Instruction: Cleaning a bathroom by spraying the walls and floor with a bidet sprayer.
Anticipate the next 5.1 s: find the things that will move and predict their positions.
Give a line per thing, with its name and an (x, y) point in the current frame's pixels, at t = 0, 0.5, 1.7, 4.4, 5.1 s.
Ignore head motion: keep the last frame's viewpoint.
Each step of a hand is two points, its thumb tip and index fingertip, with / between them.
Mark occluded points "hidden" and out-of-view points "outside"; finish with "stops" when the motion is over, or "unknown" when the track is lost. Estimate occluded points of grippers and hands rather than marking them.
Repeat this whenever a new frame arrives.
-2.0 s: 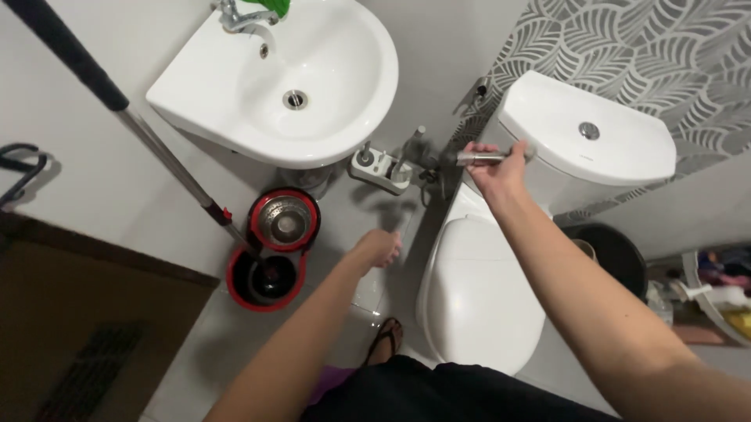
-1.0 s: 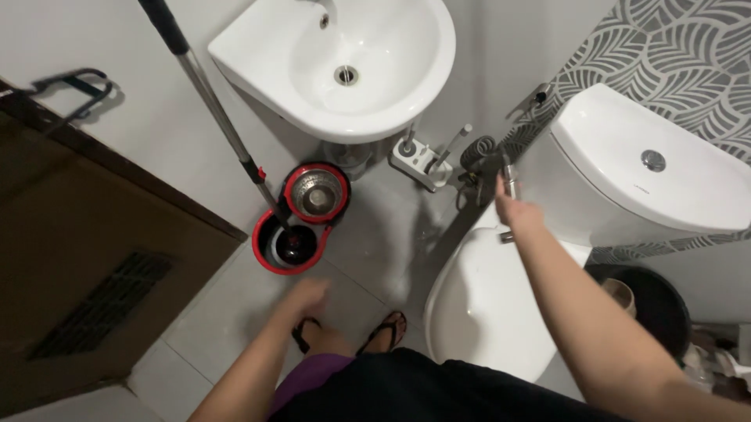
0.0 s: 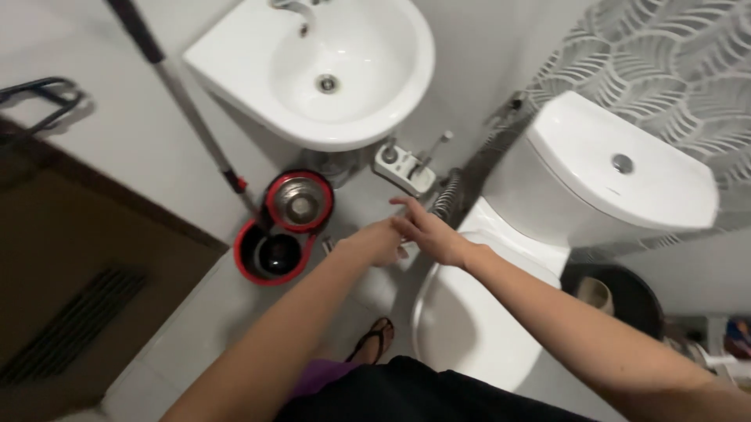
chrome bidet sprayer with coiled hose: (356, 244) (397, 237) (438, 166) (253, 145) (238, 164)
spin mop with black and steel handle: (218, 159) (218, 159) (214, 192) outside hidden
red and black spin mop bucket: (285, 227) (285, 227) (278, 224) outside outside
left hand: (402, 253)/(407, 238) (192, 141)/(165, 128) (179, 133)/(184, 149) outside (221, 143)/(215, 148)
right hand: (395, 222)/(389, 205) (408, 251)/(413, 244) (442, 152)/(444, 185) (248, 125)/(276, 164) (231, 144)/(275, 185)

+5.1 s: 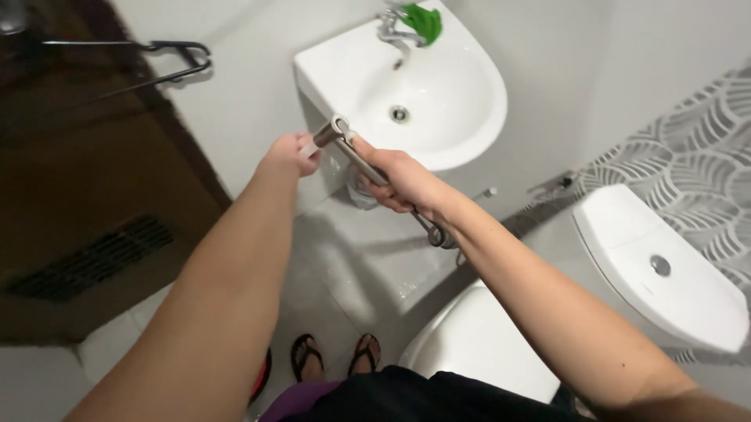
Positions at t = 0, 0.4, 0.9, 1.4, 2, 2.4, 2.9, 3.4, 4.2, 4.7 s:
chrome bidet sprayer with coiled hose: (356, 155) (369, 150) (325, 168) (295, 169) (348, 154) (384, 154) (370, 178) (363, 194) (417, 199) (399, 210)
left hand: (303, 137)/(298, 139) (233, 198)/(233, 197) (148, 288)/(170, 278) (132, 312)/(155, 298) (203, 233)/(221, 230) (235, 229)/(247, 226) (218, 295)/(227, 291) (210, 375)/(220, 363) (226, 379)/(234, 374) (244, 325)/(251, 324)
right hand: (358, 137)/(378, 182) (370, 140)/(380, 176) (324, 145)/(344, 186) (291, 147)/(317, 188) (346, 137)/(364, 175) (381, 135)/(397, 173) (365, 155)/(385, 190) (363, 173)/(387, 207) (417, 184)/(425, 216) (398, 194)/(409, 229)

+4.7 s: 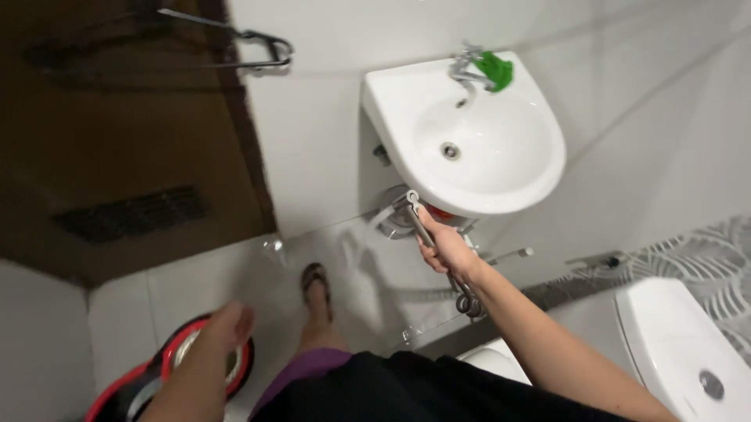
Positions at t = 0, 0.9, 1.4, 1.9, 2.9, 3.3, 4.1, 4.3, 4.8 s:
chrome bidet sprayer with coiled hose: (421, 223) (242, 209) (322, 163) (401, 222) (422, 266) (309, 277) (528, 407) outside outside
left hand: (242, 304)/(249, 306) (160, 236)/(161, 244) (64, 291)/(66, 294) (178, 226)/(187, 225) (253, 227)/(258, 224) (321, 242)/(327, 239) (345, 300)/(353, 297) (371, 309)/(379, 307) (402, 309)/(412, 310)
right hand: (424, 207)/(426, 245) (240, 187)/(263, 235) (321, 144)/(332, 185) (410, 201)/(407, 241) (435, 248)/(418, 289) (325, 260)/(326, 311) (546, 393)/outside outside outside

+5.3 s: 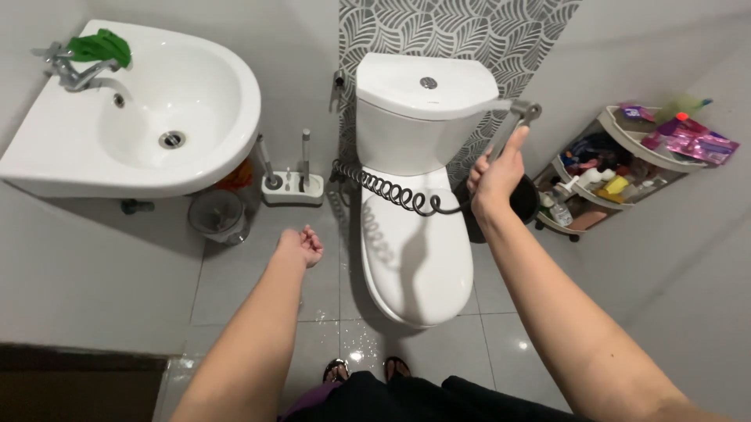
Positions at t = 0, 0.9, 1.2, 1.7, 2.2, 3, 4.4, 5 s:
chrome bidet sprayer with coiled hose: (507, 131) (528, 244) (605, 313) (675, 320) (697, 370) (447, 289) outside (312, 372)
left hand: (303, 235)/(308, 227) (429, 212)/(440, 215) (437, 244)/(449, 246) (427, 239)/(438, 241) (433, 246)/(442, 247) (306, 336)/(313, 332) outside outside
right hand: (524, 127)/(489, 154) (544, 245)/(509, 264) (625, 322)/(579, 319) (694, 324)/(642, 321) (711, 370)/(664, 360) (444, 270)/(466, 300) outside/(326, 410) (307, 374)/(336, 355)

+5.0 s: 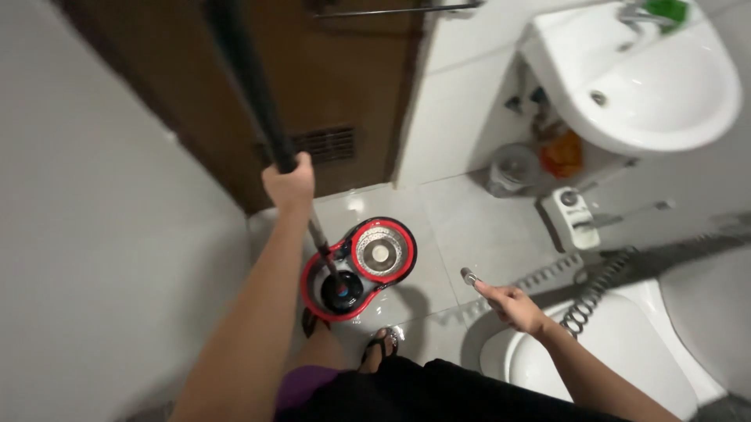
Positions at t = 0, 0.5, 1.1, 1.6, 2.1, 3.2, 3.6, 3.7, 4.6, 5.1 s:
chrome bidet sprayer with coiled hose: (481, 287) (550, 257) (615, 192) (588, 186) (571, 177) (434, 97) (415, 79) (412, 74) (380, 111) (366, 135)
spin mop with black and steel handle: (310, 223) (449, 144) (516, 78) (521, 54) (503, 47) (503, 47) (503, 47) (503, 47) hidden hidden
red and black spin mop bucket: (358, 268) (467, 200) (516, 118) (529, 71) (474, 134) (474, 134) (474, 134) (474, 134) (474, 134) hidden
left hand: (299, 153)/(291, 163) (466, 87)/(450, 78) (542, 29)/(531, 15) (554, 10)/outside (500, 85)/(485, 76) (427, 369)/(438, 373) (363, 309)/(366, 307) (360, 306)/(363, 305) (519, 319)/(521, 317) (532, 325)/(529, 322)
right hand: (479, 283)/(502, 304) (554, 258)/(557, 283) (616, 193)/(611, 220) (589, 186)/(589, 207) (574, 170)/(580, 200) (427, 84)/(444, 107) (412, 73)/(422, 95) (407, 58)/(420, 87) (370, 102)/(396, 115) (355, 127)/(382, 139)

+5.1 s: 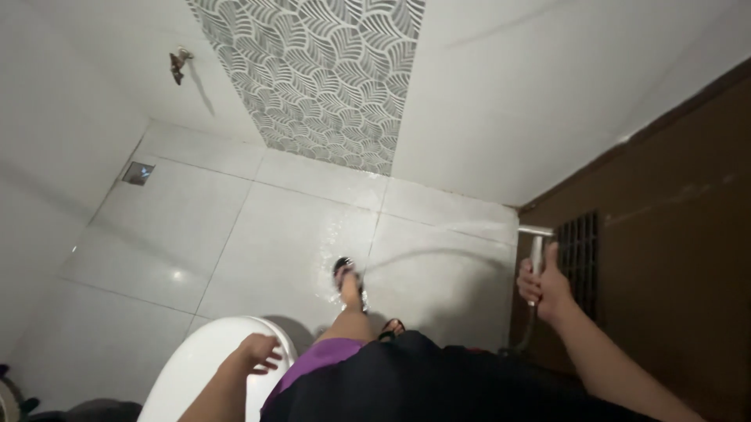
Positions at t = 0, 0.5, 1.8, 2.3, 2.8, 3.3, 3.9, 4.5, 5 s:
chrome bidet sprayer with coiled hose: (536, 254) (534, 246) (530, 236) (500, 203) (452, 152) (420, 124) (408, 118) (294, 111) (192, 83)
left hand: (275, 340)/(280, 346) (252, 328)/(258, 337) (255, 318)/(261, 325) (232, 309)/(238, 316) (212, 275)/(217, 282) (212, 266)/(217, 276) (192, 268)/(198, 277) (112, 186)/(123, 190) (219, 125)/(219, 125)
right hand: (549, 244)/(526, 273) (546, 234)/(526, 263) (552, 219)/(531, 251) (516, 187)/(497, 218) (469, 140)/(448, 167) (431, 112)/(418, 137) (418, 109)/(403, 131) (308, 95)/(293, 125) (205, 63)/(191, 106)

